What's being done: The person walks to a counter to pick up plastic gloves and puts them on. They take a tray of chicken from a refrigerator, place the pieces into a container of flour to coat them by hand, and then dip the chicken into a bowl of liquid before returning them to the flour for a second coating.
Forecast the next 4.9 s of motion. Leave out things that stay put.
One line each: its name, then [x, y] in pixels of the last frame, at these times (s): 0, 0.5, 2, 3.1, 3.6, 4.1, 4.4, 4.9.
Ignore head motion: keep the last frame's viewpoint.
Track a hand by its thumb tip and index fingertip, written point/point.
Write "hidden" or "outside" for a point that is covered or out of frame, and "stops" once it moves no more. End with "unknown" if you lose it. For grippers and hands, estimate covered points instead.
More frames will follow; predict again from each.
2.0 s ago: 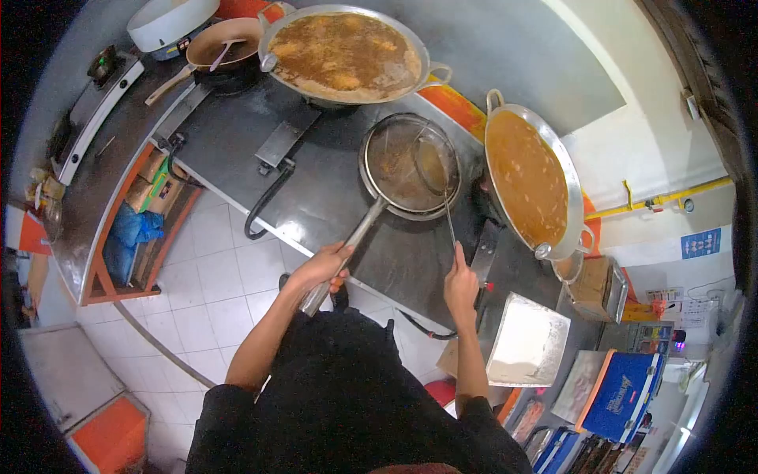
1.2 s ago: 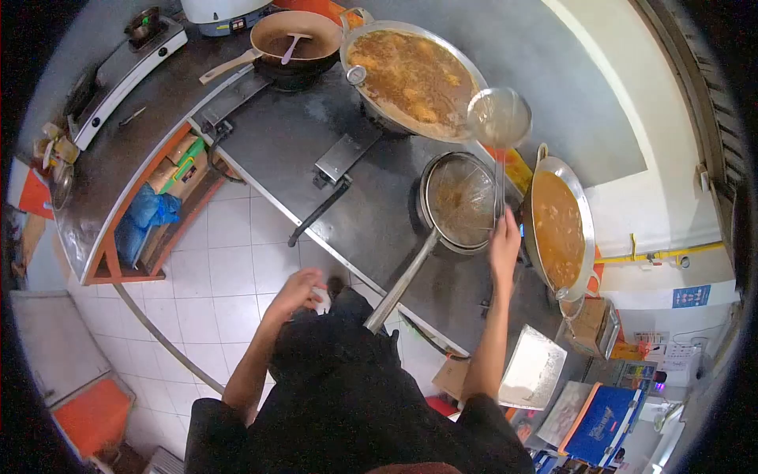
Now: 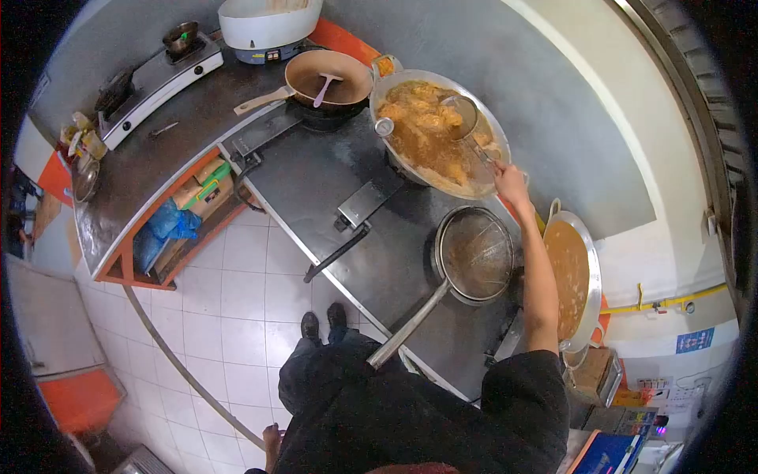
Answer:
small mesh skimmer: [458, 117] [488, 142] hidden hidden hidden hidden hidden hidden
left hand: [275, 422]/[281, 428] [258, 398]/[258, 399] [352, 452]/[349, 441] outside outside outside outside unknown
right hand: [496, 166]/[493, 159] [511, 204]/[506, 198] outside outside outside unknown

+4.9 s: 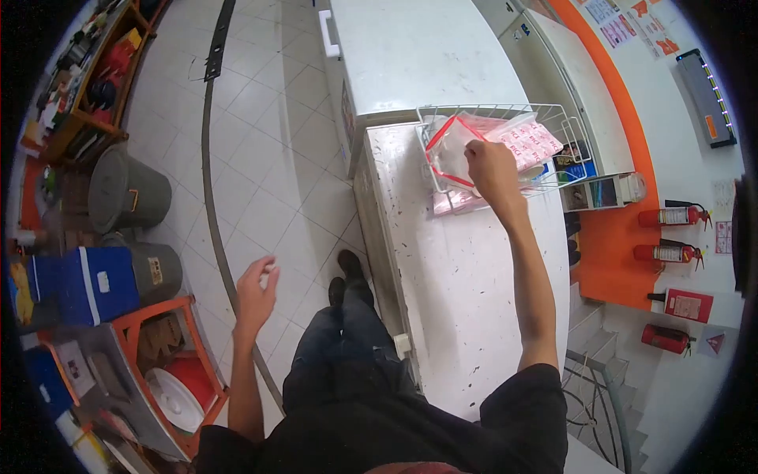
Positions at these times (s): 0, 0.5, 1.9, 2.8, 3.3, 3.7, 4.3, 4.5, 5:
clear plastic glove: [456, 152] [431, 200] [250, 401] [257, 424] [222, 371] [195, 389] outside outside outside
clear plastic glove: hidden hidden hidden [461, 204] [194, 357] [180, 362] [212, 473] outside outside
left hand: [276, 270]/[272, 258] [405, 181]/[399, 171] [250, 420]/[254, 412] [248, 427]/[240, 423] [212, 367]/[224, 367] [194, 398]/[199, 405] outside/[227, 472] outside outside
right hand: [472, 154]/[473, 154] [472, 142]/[467, 158] [530, 119]/[535, 95] [514, 133]/[502, 107] [167, 342]/[170, 309] [179, 361]/[175, 354] outside/[210, 469] outside/[223, 467] outside

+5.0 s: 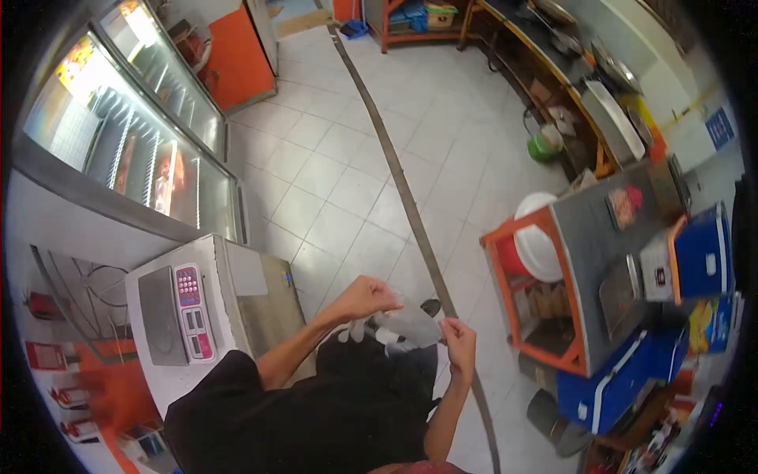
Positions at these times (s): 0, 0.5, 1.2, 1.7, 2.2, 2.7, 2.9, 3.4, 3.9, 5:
clear plastic glove: [361, 326] [454, 221] [572, 49] [567, 28] [581, 69] [587, 81] [586, 80] [588, 76] stops
clear plastic glove: [411, 324] [473, 199] [577, 75] [590, 43] [590, 79] [596, 90] [596, 89] [586, 89] hidden hidden
left hand: [398, 302]/[394, 307] [475, 197]/[465, 203] [581, 47]/[578, 53] [576, 13]/[572, 14] [594, 88]/[603, 88] [596, 97]/[603, 97] [595, 96]/[602, 98] [590, 95]/[594, 96] [589, 65]/[590, 69] [583, 62]/[582, 65]
right hand: [441, 324]/[441, 320] [502, 199]/[504, 206] [604, 112]/[596, 111] [601, 32]/[595, 35] [597, 91]/[593, 91] [606, 102]/[593, 94] [605, 98]/[593, 86] [594, 100]/[580, 86] [597, 72]/[603, 76] [608, 92]/[609, 93]

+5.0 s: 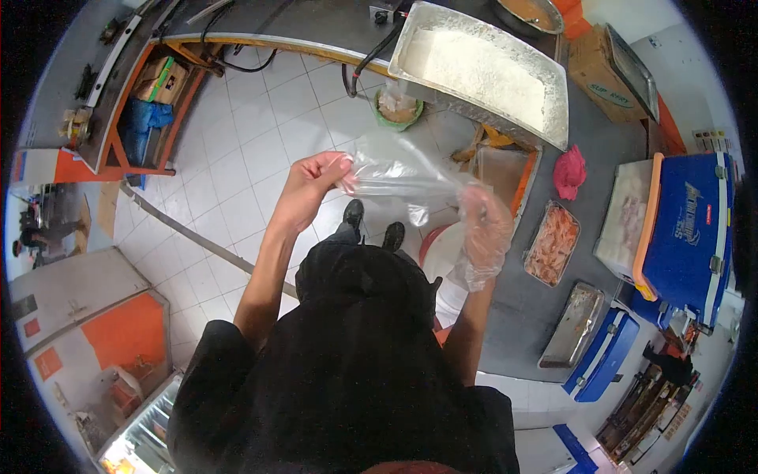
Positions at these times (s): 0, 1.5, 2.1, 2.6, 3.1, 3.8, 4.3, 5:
clear plastic glove: [400, 175] [363, 198] [369, 192] [372, 193] [384, 224] [451, 249] [389, 159] [390, 152]
left hand: [346, 162]/[353, 166] [345, 201]/[352, 202] [338, 196]/[347, 194] [346, 198]/[344, 193] [358, 231]/[353, 226] [389, 301]/[359, 271] [383, 174]/[393, 162] [359, 136]/[388, 136]
right hand: [466, 197]/[469, 188] [381, 216]/[392, 199] [400, 202]/[398, 199] [387, 212]/[401, 205] [417, 248]/[421, 248] [458, 317]/[462, 303] [385, 217]/[385, 206] [365, 193]/[369, 182]

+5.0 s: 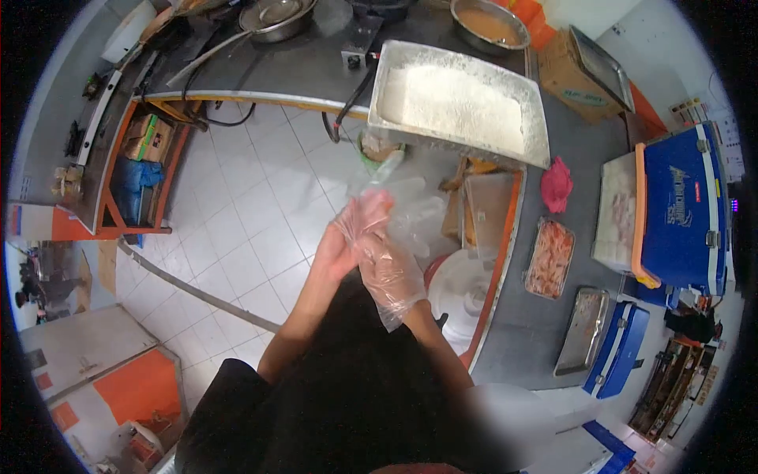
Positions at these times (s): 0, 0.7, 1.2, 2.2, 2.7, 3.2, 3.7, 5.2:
clear plastic glove: [381, 211] [361, 207] [307, 192] [297, 211] [299, 157] hidden hidden hidden
left hand: [350, 199]/[377, 193] [344, 189]/[371, 189] [303, 187]/[324, 175] [271, 193]/[298, 176] [270, 136]/[307, 113] [358, 153]/[378, 160] [524, 244]/[537, 238] [551, 263]/[564, 255]
right hand: [364, 255]/[366, 244] [362, 230]/[364, 215] [324, 230]/[328, 214] [308, 246]/[309, 242] [289, 208]/[285, 203] [358, 226]/[361, 221] [546, 268]/[551, 272] [539, 264]/[558, 275]

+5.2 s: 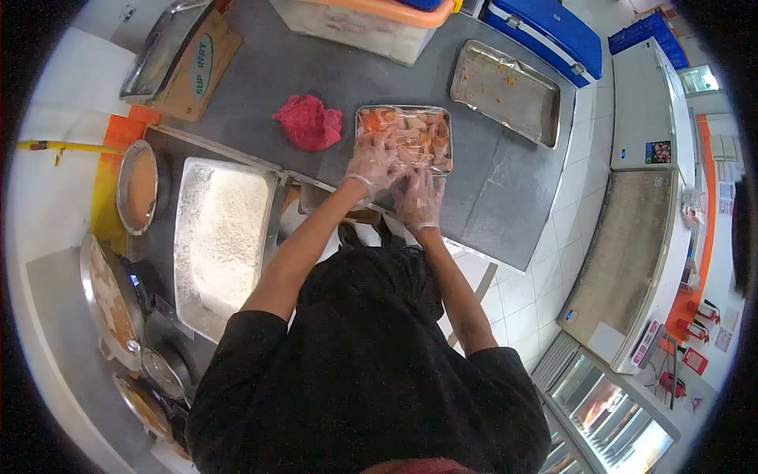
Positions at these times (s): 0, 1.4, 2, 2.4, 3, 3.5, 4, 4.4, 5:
handful of raw chicken pieces: hidden hidden [382, 148] [345, 138] [222, 186] [223, 211] [200, 236] stops
handful of raw chicken pieces: hidden hidden hidden hidden hidden hidden [397, 145] [379, 145] [226, 224]
left hand: [399, 172]/[394, 145] [389, 147]/[393, 134] [372, 161]/[377, 151] [348, 129]/[356, 132] [210, 178]/[223, 184] [233, 214]/[228, 208] [374, 158]/[370, 158] [370, 145]/[372, 141] [233, 222]/[226, 217]
right hand: [397, 195]/[417, 164] [388, 163]/[396, 156] [390, 157]/[394, 149] [398, 141]/[395, 125] [374, 166]/[375, 158] [371, 165]/[374, 148] [390, 147]/[388, 133] [375, 153]/[374, 132] [345, 176]/[341, 164]

